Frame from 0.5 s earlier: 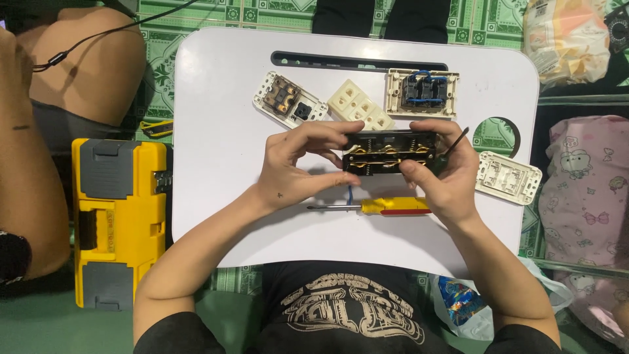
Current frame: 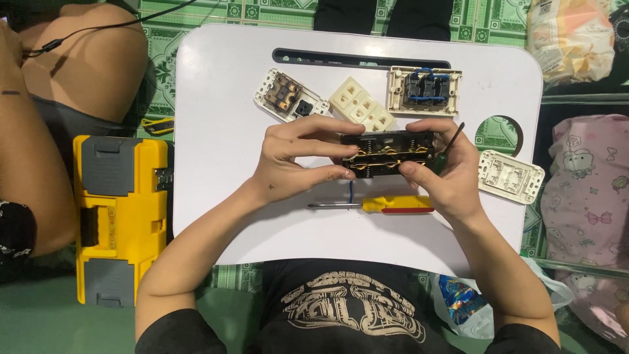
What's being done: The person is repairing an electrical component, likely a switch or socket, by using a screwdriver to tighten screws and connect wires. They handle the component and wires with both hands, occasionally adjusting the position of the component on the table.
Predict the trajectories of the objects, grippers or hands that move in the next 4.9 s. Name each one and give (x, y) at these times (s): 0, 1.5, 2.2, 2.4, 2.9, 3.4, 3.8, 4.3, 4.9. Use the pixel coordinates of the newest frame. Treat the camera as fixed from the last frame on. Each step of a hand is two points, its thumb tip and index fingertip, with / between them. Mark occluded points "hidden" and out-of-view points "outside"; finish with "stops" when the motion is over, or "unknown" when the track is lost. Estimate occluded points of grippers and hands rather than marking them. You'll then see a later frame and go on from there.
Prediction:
black socket block with brass contacts: (388, 153) (390, 154) (387, 153) (386, 152) (390, 139) (386, 132) (387, 134) stops
thin dark-shafted screwdriver: (449, 146) (454, 150) (450, 149) (449, 147) (443, 134) (436, 127) stops
left hand: (354, 175)/(356, 150) (349, 170)/(348, 153) (350, 171)/(348, 148) (350, 170)/(348, 146) (351, 150)/(345, 132) (350, 140)/(345, 125) (351, 145)/(346, 131) stops
right hand: (402, 164)/(412, 128) (403, 166)/(420, 131) (396, 164)/(413, 127) (391, 164)/(410, 126) (397, 148)/(407, 118) (393, 140)/(403, 113) (394, 142)/(404, 113) (392, 149)/(405, 116) (389, 149)/(404, 117)

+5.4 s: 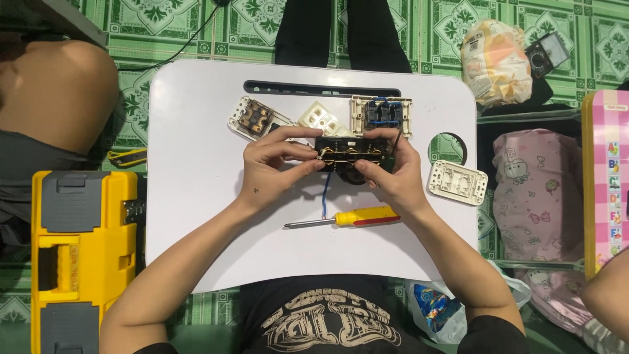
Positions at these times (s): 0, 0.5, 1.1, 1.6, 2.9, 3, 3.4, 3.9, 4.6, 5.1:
left hand: (323, 163)/(317, 152) (322, 163)/(317, 152) (322, 163)/(318, 153) (323, 164)/(318, 153) (326, 166)/(320, 155) (325, 169)/(322, 156) (325, 167)/(322, 158) (320, 163)/(317, 156) (315, 154)/(312, 152) (310, 151)/(327, 137)
right hand: (356, 163)/(366, 136) (356, 163)/(367, 136) (359, 161)/(368, 136) (358, 161)/(367, 135) (362, 163)/(370, 136) (364, 162)/(373, 136) (365, 162)/(375, 136) (362, 163)/(373, 136) (353, 170)/(368, 142) (374, 149)/(377, 121)

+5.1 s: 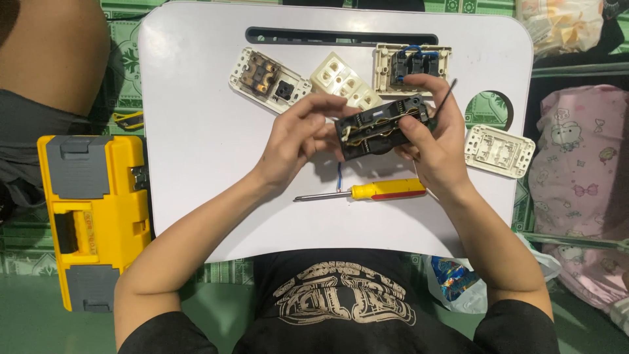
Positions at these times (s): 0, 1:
black socket block with brass contacts: (381, 127) (331, 87)
thin dark-shafted screwdriver: (439, 108) (414, 98)
left hand: (325, 117)/(345, 99) (333, 133)/(319, 59)
right hand: (403, 115)/(408, 77) (421, 107)/(409, 92)

